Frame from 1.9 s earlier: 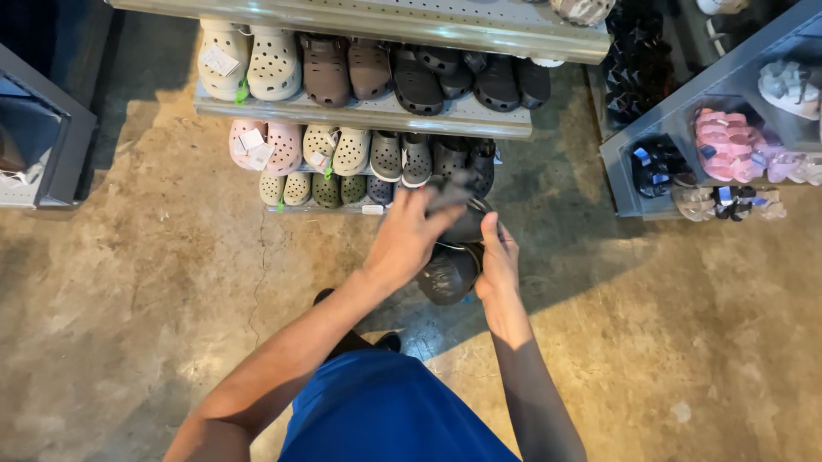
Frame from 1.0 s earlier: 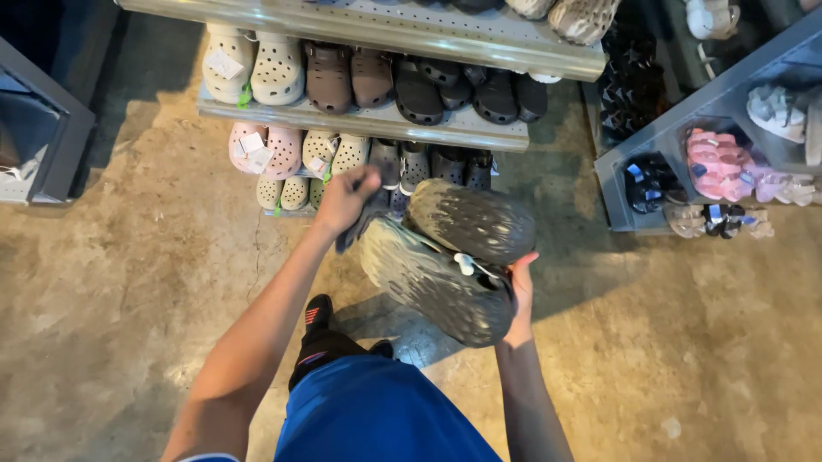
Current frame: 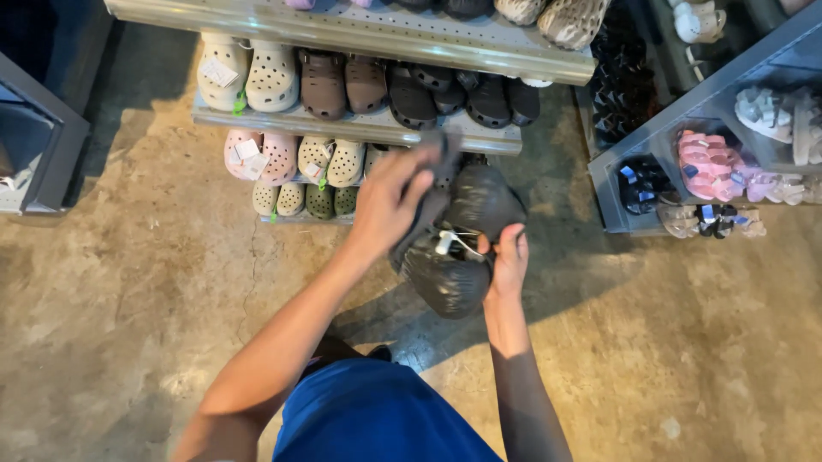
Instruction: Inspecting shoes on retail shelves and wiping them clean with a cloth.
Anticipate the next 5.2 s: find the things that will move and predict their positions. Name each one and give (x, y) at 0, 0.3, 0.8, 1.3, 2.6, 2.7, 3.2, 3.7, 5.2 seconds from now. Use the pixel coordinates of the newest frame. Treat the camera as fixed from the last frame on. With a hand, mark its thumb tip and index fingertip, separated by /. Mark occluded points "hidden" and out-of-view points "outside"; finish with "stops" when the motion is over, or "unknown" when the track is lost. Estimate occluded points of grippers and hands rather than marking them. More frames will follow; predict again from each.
dark grey cloth: (430, 186) (480, 214) (465, 214) (452, 195) outside outside outside outside outside
pair of olive and black clogs: (462, 241) (470, 234) (485, 214) (459, 264) outside outside outside outside outside
left hand: (433, 186)/(439, 162) (470, 242)/(490, 226) (448, 236)/(452, 219) (436, 254)/(465, 206) outside outside outside outside outside
right hand: (518, 225)/(491, 215) (510, 208)/(496, 203) (529, 199)/(510, 201) (448, 263)/(457, 236) outside outside outside outside outside

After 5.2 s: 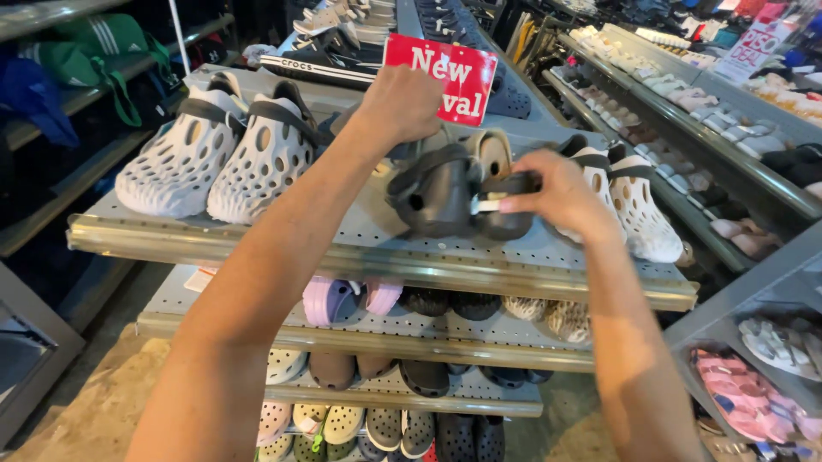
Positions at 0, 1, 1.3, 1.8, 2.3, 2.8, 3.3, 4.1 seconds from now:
dark grey cloth: (349, 124) (372, 160) (363, 171) (344, 174) (381, 190) (371, 190) (516, 189) (530, 201)
pair of olive and black clogs: (460, 186) (422, 189) (448, 190) (411, 176) (398, 166) (395, 163) stops
pair of white clogs with black straps: (620, 205) (620, 205) (620, 205) (620, 205) (620, 205) (620, 205) (620, 205) (602, 176)
left hand: (423, 119)/(420, 109) (420, 144)/(387, 129) (418, 145)/(387, 138) (379, 177)/(345, 147) (368, 212)/(366, 204) (372, 214)/(377, 181) (541, 169)/(533, 137) (555, 176)/(529, 173)
right hand: (504, 209)/(513, 177) (484, 223)/(486, 178) (505, 190)/(510, 188) (453, 177)/(455, 161) (420, 249)/(414, 186) (421, 230)/(416, 176) (533, 190)/(531, 176) (620, 196)/(643, 176)

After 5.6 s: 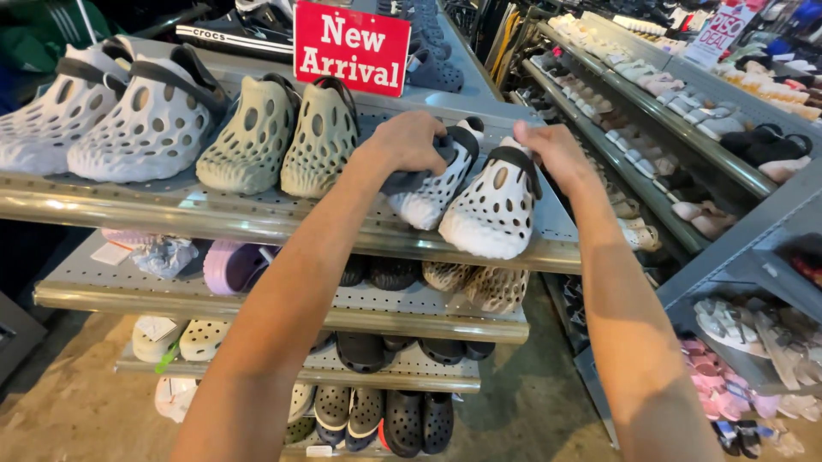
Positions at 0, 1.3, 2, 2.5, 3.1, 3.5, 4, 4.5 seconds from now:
dark grey cloth: (421, 167) (428, 156) (393, 308) (393, 442) outside outside (436, 459) (324, 355)
pair of white clogs with black straps: (469, 193) (480, 203) (469, 385) outside outside outside outside (409, 365)
left hand: (437, 174)/(439, 141) (439, 175)/(415, 160) (405, 367)/(405, 289) outside/(411, 433) outside outside outside/(431, 452) (321, 385)/(321, 349)
right hand: (510, 136)/(509, 145) (490, 173)/(482, 160) (539, 374)/(546, 346) outside outside outside outside (461, 397)/(435, 396)

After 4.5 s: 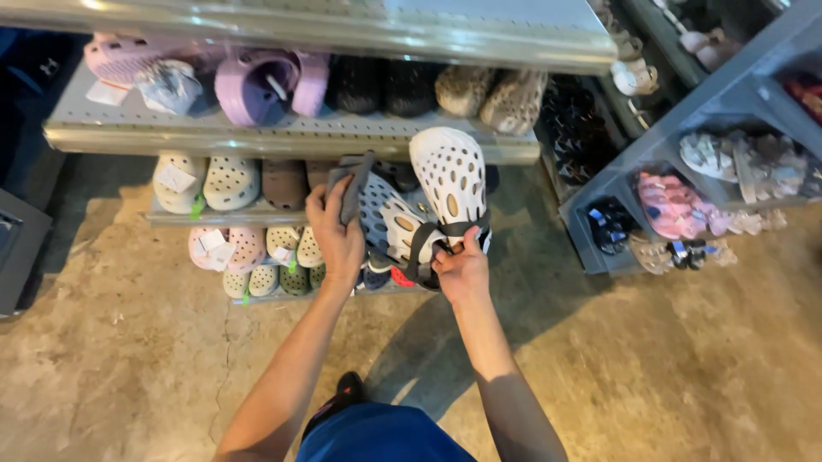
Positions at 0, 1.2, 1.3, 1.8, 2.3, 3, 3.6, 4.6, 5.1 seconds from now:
dark grey cloth: (347, 186) (378, 110) (403, 150) (381, 151) (445, 99) (471, 108) (482, 185) (443, 142) (467, 115)
pair of white clogs with black straps: (426, 205) (419, 160) (419, 158) (416, 158) (419, 163) (411, 176) (402, 166) (409, 166) (408, 170)
left hand: (348, 217)/(344, 179) (368, 144)/(372, 110) (386, 171)/(402, 143) (361, 176)/(383, 143) (415, 143)/(438, 109) (450, 141)/(462, 124) (458, 161)/(481, 168) (418, 172)/(446, 150) (432, 149)/(460, 130)
right hand: (478, 229)/(453, 232) (416, 204)/(435, 183) (416, 202)/(435, 187) (422, 205)/(436, 190) (428, 215)/(436, 194) (427, 217)/(434, 200) (427, 219)/(435, 203) (428, 216)/(438, 195) (428, 217)/(437, 196)

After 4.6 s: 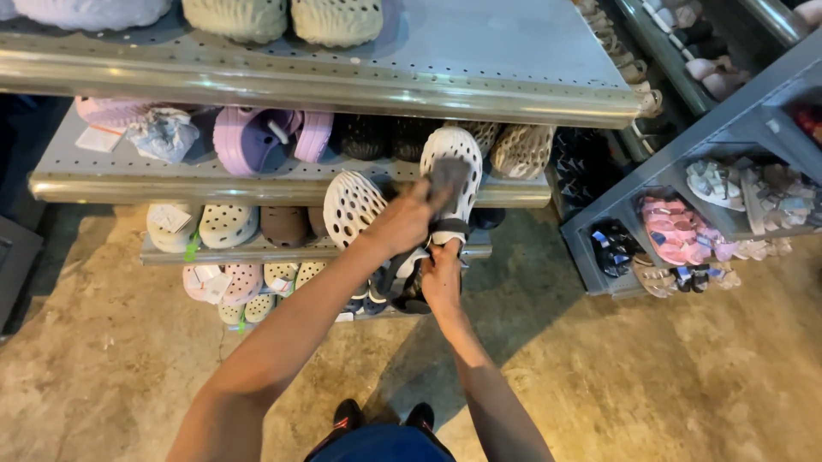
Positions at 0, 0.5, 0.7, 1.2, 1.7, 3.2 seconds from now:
dark grey cloth: (446, 184) (473, 157) (458, 192) (493, 160) (438, 175) (403, 296)
pair of white clogs with black straps: (408, 205) (407, 209) (402, 204) (404, 205) (404, 198) (416, 187)
left hand: (419, 216)/(449, 192) (434, 193)/(465, 173) (443, 209)/(462, 198) (473, 188)/(478, 174) (422, 201)/(443, 180) (381, 333)/(415, 300)
right hand: (429, 258)/(440, 237) (428, 259)/(438, 237) (428, 259)/(438, 240) (431, 260)/(439, 242) (426, 253)/(435, 243) (430, 225)/(443, 211)

